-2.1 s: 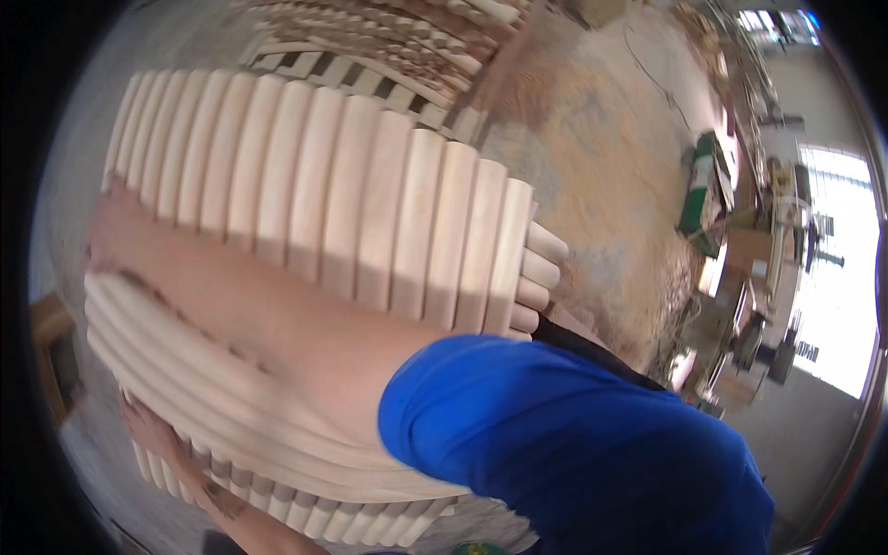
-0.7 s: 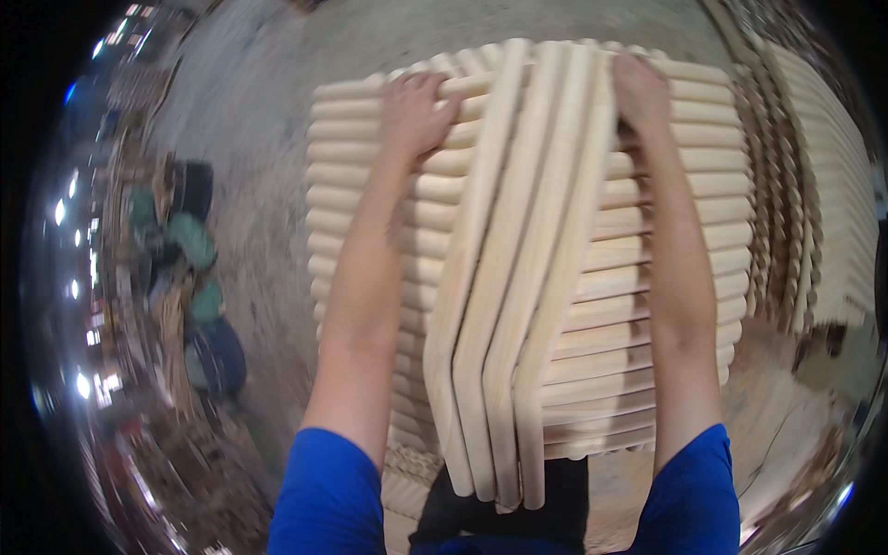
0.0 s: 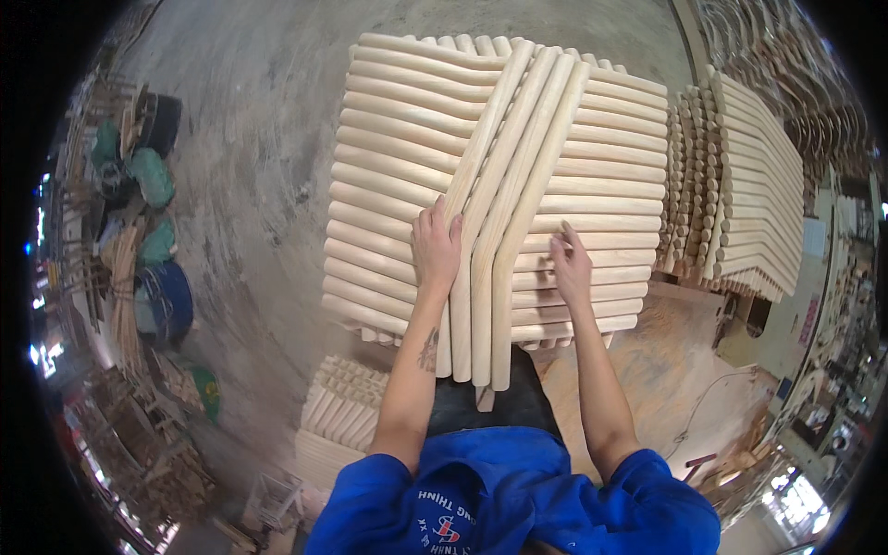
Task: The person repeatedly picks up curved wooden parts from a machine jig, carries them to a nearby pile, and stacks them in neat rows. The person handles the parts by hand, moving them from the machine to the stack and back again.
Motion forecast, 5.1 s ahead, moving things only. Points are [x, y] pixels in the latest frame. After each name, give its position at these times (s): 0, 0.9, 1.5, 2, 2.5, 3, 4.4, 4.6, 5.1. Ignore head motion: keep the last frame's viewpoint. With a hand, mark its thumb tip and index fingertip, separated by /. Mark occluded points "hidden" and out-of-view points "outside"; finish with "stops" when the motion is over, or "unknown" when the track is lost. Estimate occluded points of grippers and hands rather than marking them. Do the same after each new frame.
bundle of four curved wooden parts: [499, 215] [391, 200] [383, 198] [396, 201] [378, 208] [354, 175] stops
left hand: [461, 220]/[443, 196] [362, 210]/[350, 194] [355, 213]/[341, 197] [393, 192]/[359, 181] [387, 194]/[330, 183] [504, 314]/[516, 282] [623, 326]/[617, 306] [620, 330]/[614, 311] [607, 327]/[611, 309]
right hand: [550, 241]/[560, 225] [415, 207]/[426, 181] [403, 206]/[422, 173] [413, 243]/[424, 222] [453, 314]/[450, 298] [498, 414]/[498, 409] [539, 320]/[535, 315] [549, 321]/[545, 316] [548, 322]/[543, 317]

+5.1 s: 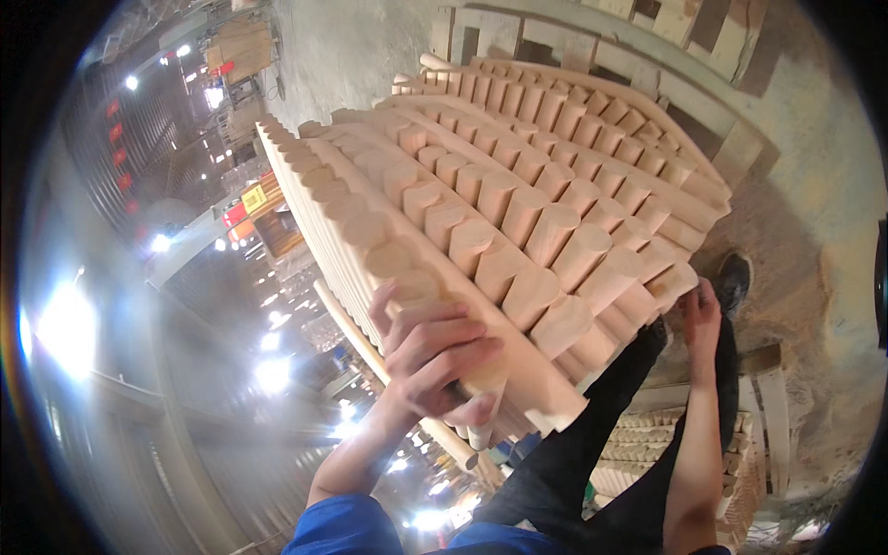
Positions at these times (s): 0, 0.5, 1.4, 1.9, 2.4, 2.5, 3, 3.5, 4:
bundle of four curved wooden parts: [375, 358] [375, 358] [389, 363] [391, 355] [395, 315] [407, 320] [435, 337] [413, 355] [377, 348]
left hand: [503, 391]/[490, 342] [453, 376]/[419, 353] [388, 371]/[395, 368] [369, 357]/[378, 348] [351, 325]/[354, 309] [351, 325]/[357, 307] [347, 333]/[349, 309] [354, 335]/[344, 318] [390, 353]/[392, 350]
right hand: [689, 283]/[685, 275] [735, 388]/[746, 362] [397, 392]/[402, 377] [407, 402]/[417, 398] [389, 401]/[400, 388] [391, 394]/[400, 375] [367, 394]/[382, 366] [336, 436]/[334, 419] [372, 342]/[367, 312]

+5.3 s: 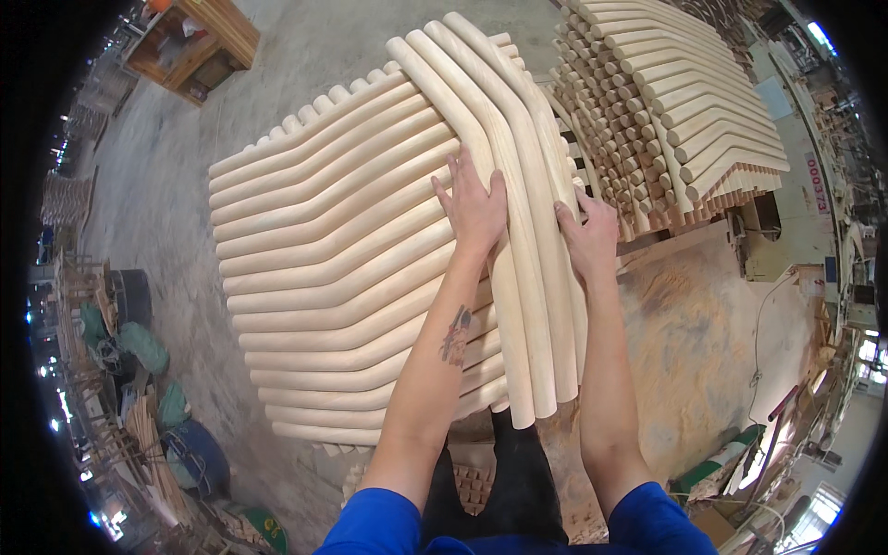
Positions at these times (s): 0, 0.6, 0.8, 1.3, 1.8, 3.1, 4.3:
bundle of four curved wooden parts: [527, 208] [537, 205] [514, 201] [499, 210] stops
metal push bar with red T-handle: [780, 437] [780, 437] [780, 437] [780, 437] [780, 437] [775, 461] hidden
left hand: [500, 172]/[462, 145] [512, 176]/[477, 148] [486, 184]/[466, 151] [559, 465]/[568, 435] [690, 375]/[681, 360] [791, 433]/[791, 426] [754, 138]/[743, 116]
right hand: [560, 206]/[577, 186] [566, 216]/[584, 195] [554, 221]/[574, 190] [649, 502]/[653, 495] [566, 520]/[561, 513] [715, 499]/[711, 493] [802, 226]/[797, 219]

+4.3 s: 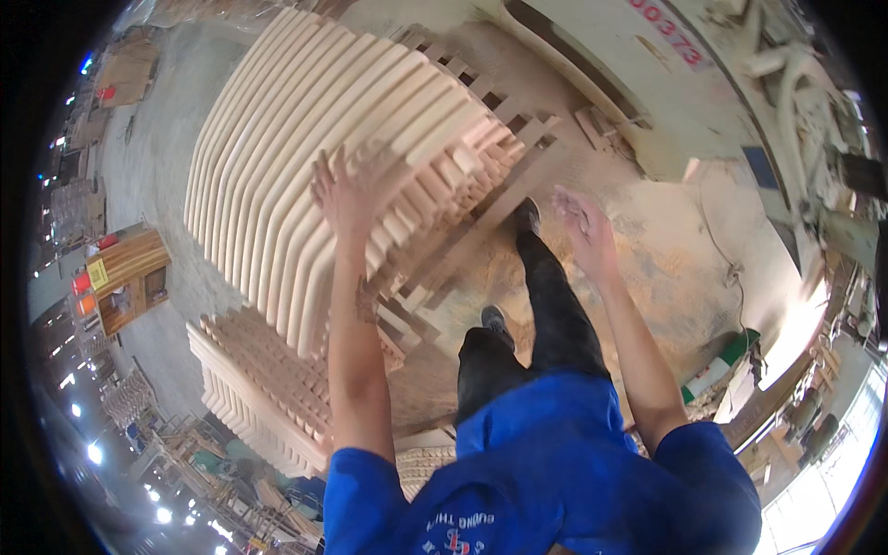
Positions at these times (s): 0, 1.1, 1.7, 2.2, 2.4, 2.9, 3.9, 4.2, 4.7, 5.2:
left hand: [365, 161]/[338, 144] [358, 142]/[333, 124] [361, 141]/[336, 127] stops
right hand: [561, 210]/[556, 189] [457, 50]/[450, 44] [434, 73]/[422, 64] [384, 40]/[382, 35] [371, 51]/[369, 41] [380, 52]/[376, 42] [238, 66]/[231, 54] [428, 238]/[432, 233] [642, 395]/[654, 373] [590, 468]/[601, 443]

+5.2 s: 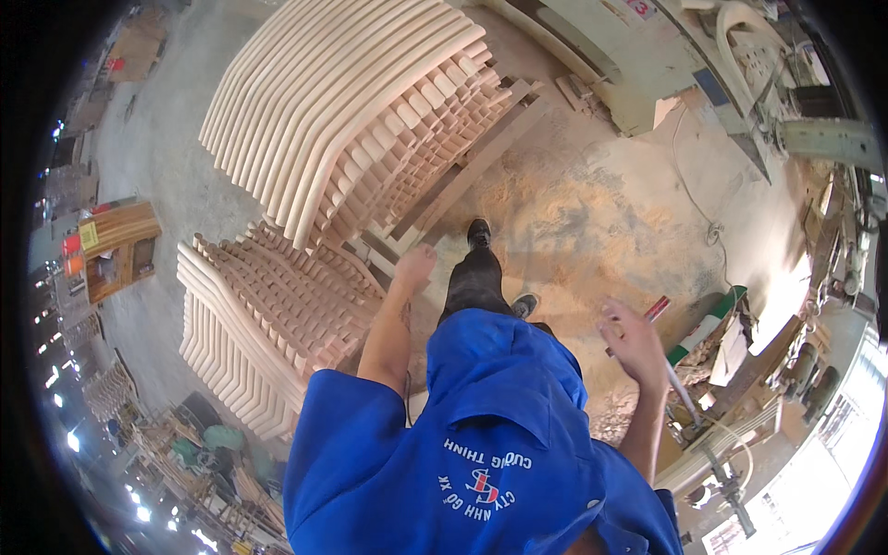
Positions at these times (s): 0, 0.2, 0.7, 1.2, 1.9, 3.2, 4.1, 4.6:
bundle of four curved wooden parts: [721, 444] [721, 444] [721, 444] [721, 444] [721, 444] [703, 469] [638, 534] [614, 543]
left hand: [439, 256]/[432, 249] [435, 222]/[429, 210] [444, 109]/[439, 88] [542, 162]/[529, 147] [643, 416]/[643, 402] [691, 462]/[688, 451] [609, 536]/[606, 519] [583, 543]/[589, 524]
right hand: [602, 326]/[607, 302] [604, 303]/[606, 280] [534, 224]/[536, 213] [583, 265]/[585, 251] [660, 478]/[661, 475] [697, 465]/[697, 453] [616, 544]/[612, 534] [586, 532]/[587, 519]

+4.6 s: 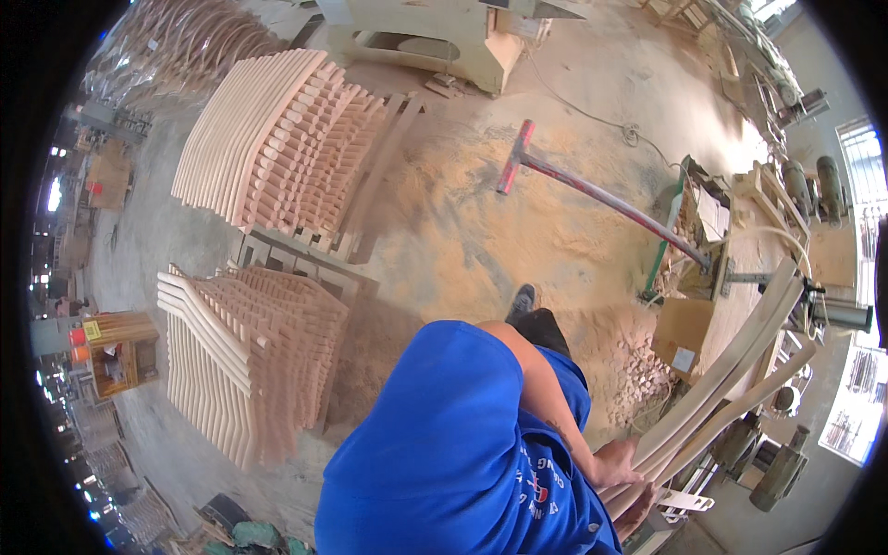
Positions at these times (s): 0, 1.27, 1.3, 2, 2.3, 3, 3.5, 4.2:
bundle of four curved wooden parts: [680, 437] [265, 53] [266, 54] [266, 70] [266, 69] [258, 64] stops
left hand: [640, 477]/[635, 446] [285, 64]/[288, 70] [281, 68]/[283, 73] [273, 90]/[267, 104] [272, 91]/[262, 99] [271, 86]/[258, 96] [339, 192]/[347, 197] [501, 305]/[509, 300]
right hand: [634, 456]/[633, 446] [284, 54]/[288, 56] [279, 57]/[283, 60] [279, 71]/[284, 65] [280, 69]/[284, 62] [278, 66]/[277, 64] [326, 91]/[321, 95] [311, 273]/[314, 270]

